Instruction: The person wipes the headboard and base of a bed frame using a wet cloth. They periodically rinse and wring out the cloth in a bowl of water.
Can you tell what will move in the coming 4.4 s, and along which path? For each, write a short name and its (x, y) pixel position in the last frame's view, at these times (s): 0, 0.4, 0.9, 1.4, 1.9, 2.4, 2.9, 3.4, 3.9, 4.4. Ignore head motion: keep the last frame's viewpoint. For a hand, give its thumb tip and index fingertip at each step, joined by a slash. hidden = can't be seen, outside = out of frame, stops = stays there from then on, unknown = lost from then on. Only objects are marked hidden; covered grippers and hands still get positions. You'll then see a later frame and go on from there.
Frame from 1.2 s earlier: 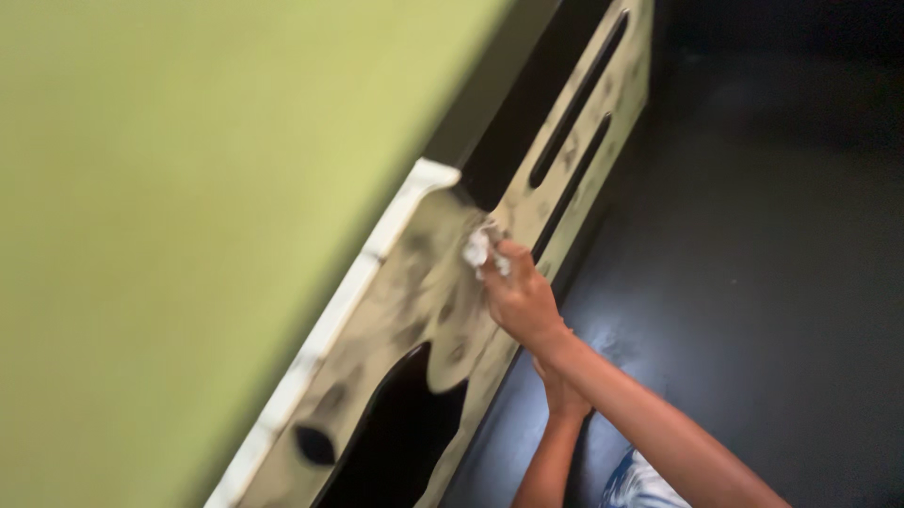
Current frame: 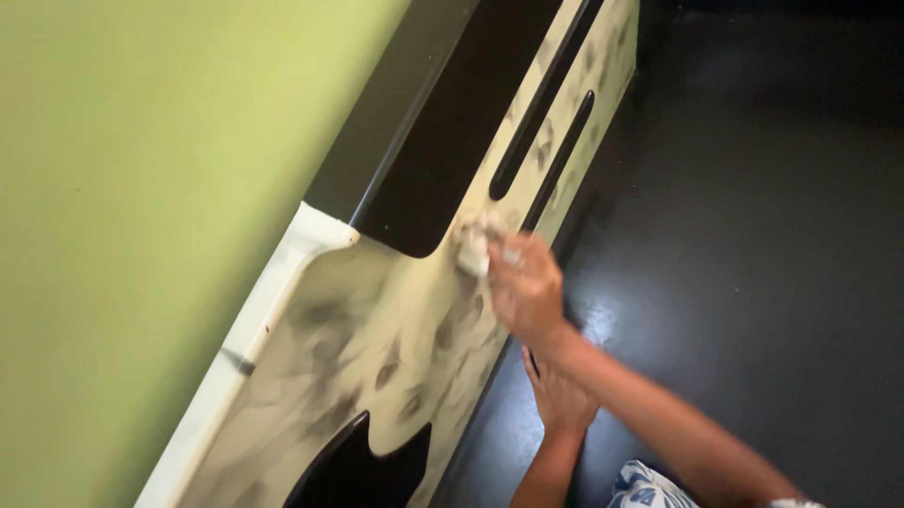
crumpled white cloth: (476, 250) (527, 217) (581, 88) (544, 261) (515, 282) (571, 192) (526, 277) (545, 255) (548, 254) (540, 264)
left hand: (593, 360)/(569, 334) (595, 365)/(566, 337) (588, 360)/(565, 340) (585, 359)/(559, 338) (579, 347)/(551, 328) (592, 352)/(562, 332) (592, 356)/(550, 332) (596, 351)/(564, 329) (591, 359)/(559, 334) (590, 366)/(558, 335)
right hand: (495, 258)/(487, 244) (509, 253)/(513, 247) (573, 110)/(567, 117) (528, 294)/(536, 280) (497, 316)/(503, 283) (554, 224)/(563, 189) (538, 276)/(532, 258) (540, 269)/(538, 242) stops

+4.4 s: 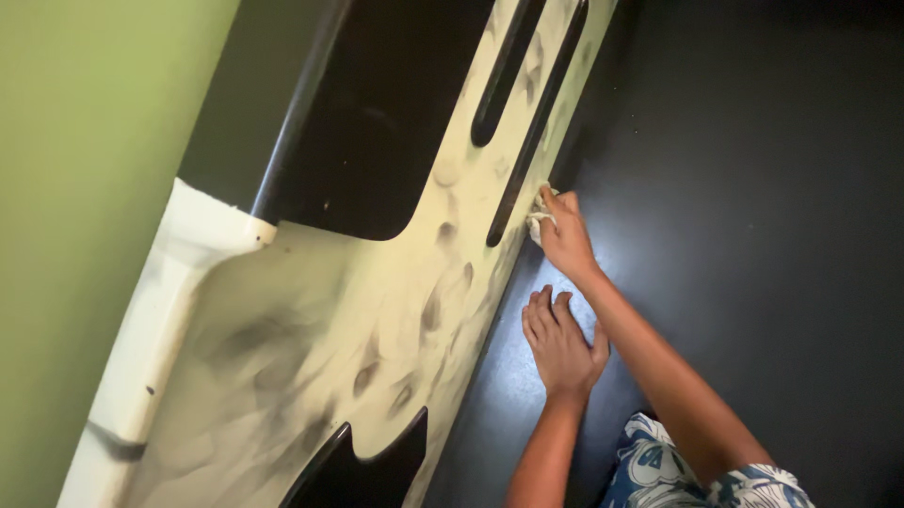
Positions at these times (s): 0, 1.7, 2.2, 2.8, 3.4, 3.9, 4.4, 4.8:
crumpled white cloth: (541, 214) outside (541, 220) (667, 136) outside outside outside (624, 25)
left hand: (600, 325)/(564, 294) (614, 315)/(573, 293) (621, 314)/(573, 288) (613, 328)/(573, 297) (616, 139)/(617, 102) (596, 15)/outside (588, 29)/outside outside
right hand: (547, 224)/(537, 192) (571, 57)/(573, 45) (542, 215)/(539, 203) (722, 121)/(686, 97) outside outside (594, 54)/outside (588, 74)/(594, 24)

